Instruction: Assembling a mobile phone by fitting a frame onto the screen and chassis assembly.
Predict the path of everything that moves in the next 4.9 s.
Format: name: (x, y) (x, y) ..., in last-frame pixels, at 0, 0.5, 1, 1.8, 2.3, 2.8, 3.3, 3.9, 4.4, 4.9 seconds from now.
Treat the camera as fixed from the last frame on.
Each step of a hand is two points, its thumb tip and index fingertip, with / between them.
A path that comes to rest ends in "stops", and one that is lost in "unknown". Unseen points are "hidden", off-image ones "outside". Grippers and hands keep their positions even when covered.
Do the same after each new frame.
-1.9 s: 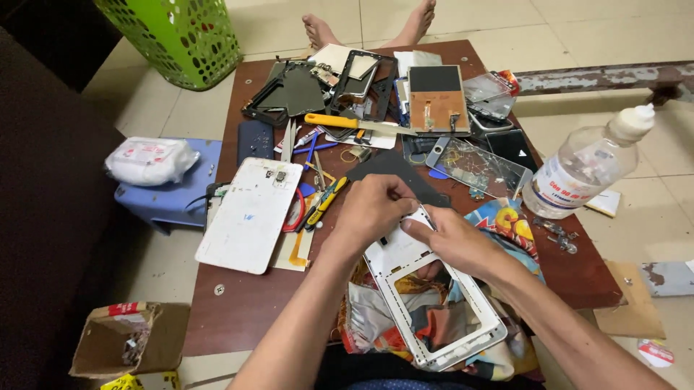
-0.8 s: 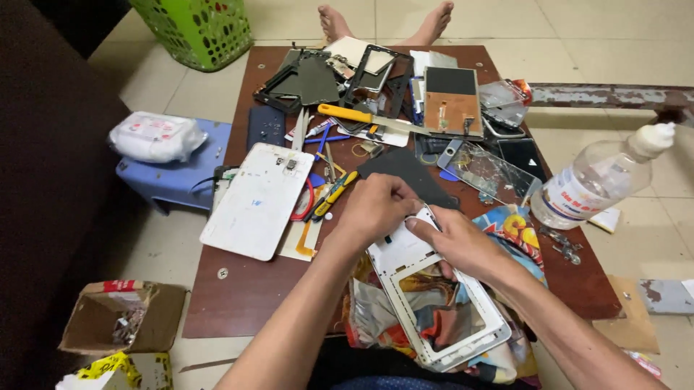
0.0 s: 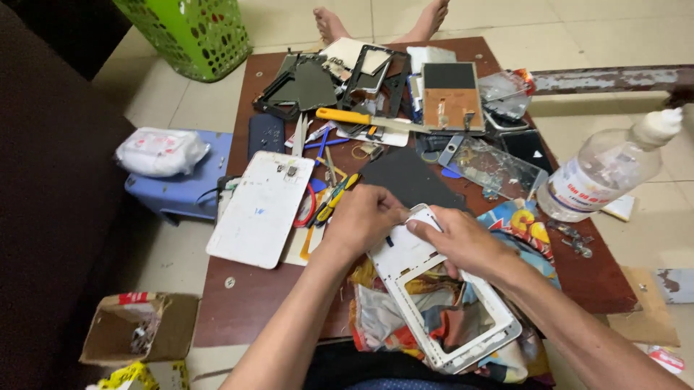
right hand: (416, 228)/(418, 227) (407, 228)/(409, 235) (413, 229)/(415, 235) (415, 228)/(417, 237) (412, 231)/(417, 243) (413, 228)/(419, 240) (408, 230)/(412, 239) (408, 227)/(414, 233) (408, 231)/(419, 248) (414, 229)/(419, 242)

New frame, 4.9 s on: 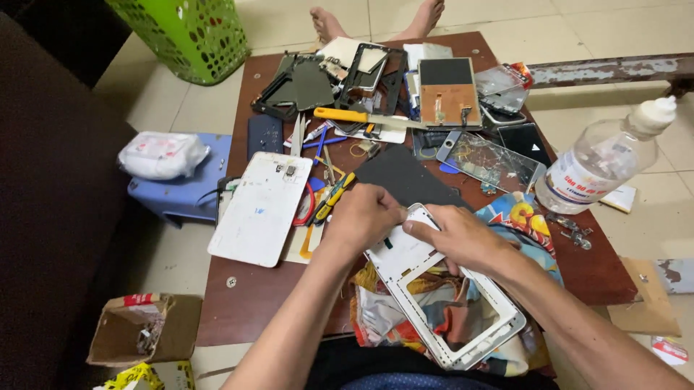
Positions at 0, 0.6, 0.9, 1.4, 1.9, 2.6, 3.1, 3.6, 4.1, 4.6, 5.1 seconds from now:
white phone chassis frame: (444, 286) (443, 289) (442, 289) (440, 259) (432, 258) (431, 260) (432, 261) (433, 263) stops
left hand: (396, 217)/(397, 218) (403, 216)/(405, 214) (407, 211)/(408, 210) (365, 192)/(367, 192) (381, 203)/(382, 201) (377, 207)/(378, 203) (405, 204)/(403, 191) (396, 201)/(397, 197) (390, 207)/(390, 204) stops
right hand: (411, 226)/(417, 239) (411, 226)/(416, 240) (410, 227)/(415, 240) (443, 189)/(436, 198) (452, 189)/(438, 206) (446, 195)/(442, 200) (443, 205)/(430, 193) (442, 205)/(441, 190) (427, 199)/(424, 197) stops

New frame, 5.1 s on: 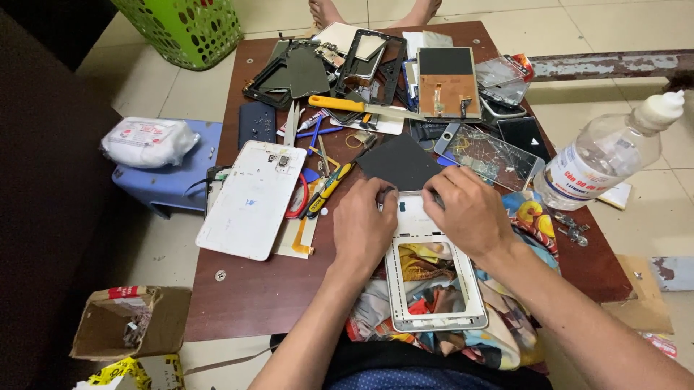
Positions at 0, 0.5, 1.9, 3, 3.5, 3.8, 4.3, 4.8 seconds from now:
left hand: (391, 198)/(392, 194) (392, 197)/(392, 193) (395, 196)/(393, 192) (394, 191)/(399, 188) (388, 191)/(395, 194) (383, 188)/(383, 189) (386, 187)/(377, 192) (392, 191)/(389, 189)

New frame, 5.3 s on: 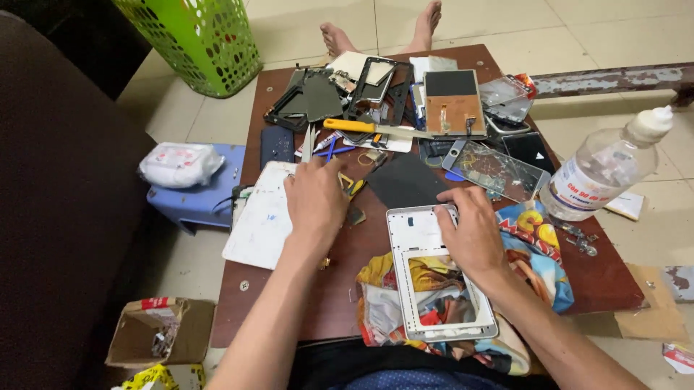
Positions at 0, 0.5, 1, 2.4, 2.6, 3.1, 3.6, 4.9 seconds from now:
white phone chassis frame: (438, 272) (441, 276) (444, 260) (433, 269) (433, 269) (434, 272) (432, 270) (408, 231)
yellow and black screwdriver: (354, 191) (383, 211) stops
left hand: (334, 184)/(342, 168) (346, 168)/(346, 166) (339, 156)/(344, 149) (421, 205)/(417, 205) (425, 206)/(421, 208) (432, 205)/(429, 209) (422, 206)/(419, 209) (445, 194)/(439, 197)
right hand: (439, 212)/(439, 200) (437, 214)/(441, 208) (473, 191)/(464, 199) (470, 194)/(466, 202) (472, 197)/(463, 205) (472, 198)/(465, 207) (472, 199)/(466, 209) (466, 210)/(458, 205)

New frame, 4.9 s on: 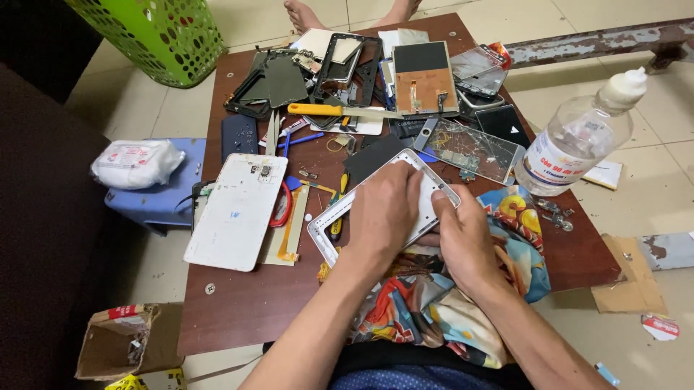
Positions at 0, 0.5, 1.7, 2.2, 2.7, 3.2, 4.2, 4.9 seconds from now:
white phone chassis frame: (382, 217) (378, 223) (375, 229) (376, 231) (376, 226) (376, 227) (377, 232) (375, 233)
left hand: (417, 175)/(412, 179) (408, 174)/(407, 181) (402, 177)/(400, 182) (401, 181)/(396, 185) (414, 185)/(408, 192) (414, 186)/(412, 194) (398, 181)/(394, 184) (403, 183)/(402, 187)
right hand: (441, 191)/(434, 186) (437, 193)/(426, 193) (435, 195)/(426, 196) stops

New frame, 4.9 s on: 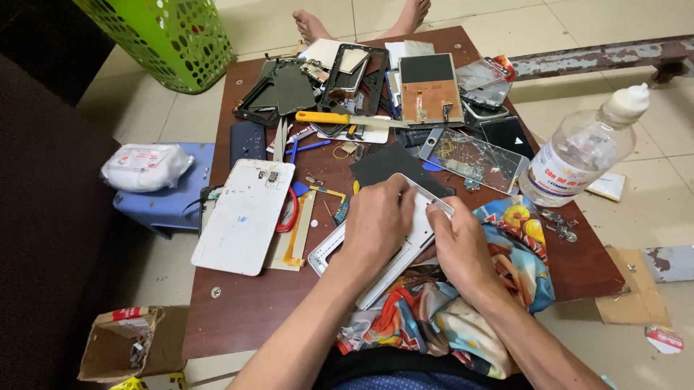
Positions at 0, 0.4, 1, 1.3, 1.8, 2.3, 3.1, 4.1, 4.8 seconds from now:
white phone chassis frame: (381, 241) (382, 239) (378, 241) (377, 242) (377, 243) (373, 246) (370, 250) (372, 253) (377, 256)
left hand: (409, 191)/(408, 195) (398, 185)/(395, 188) (388, 182)/(386, 187) (391, 183)/(387, 187) (388, 184)/(387, 186) (385, 187)/(380, 189) (373, 191)/(370, 194) (386, 195)/(382, 198) (384, 200)/(380, 203)
right hand: (440, 208)/(430, 211) (437, 205)/(428, 210) (436, 207)/(427, 211) (437, 207)/(427, 212) (429, 208)/(420, 214) (427, 208)/(419, 215) (427, 209)/(420, 213) (420, 213)/(414, 218) (420, 216)/(415, 218)

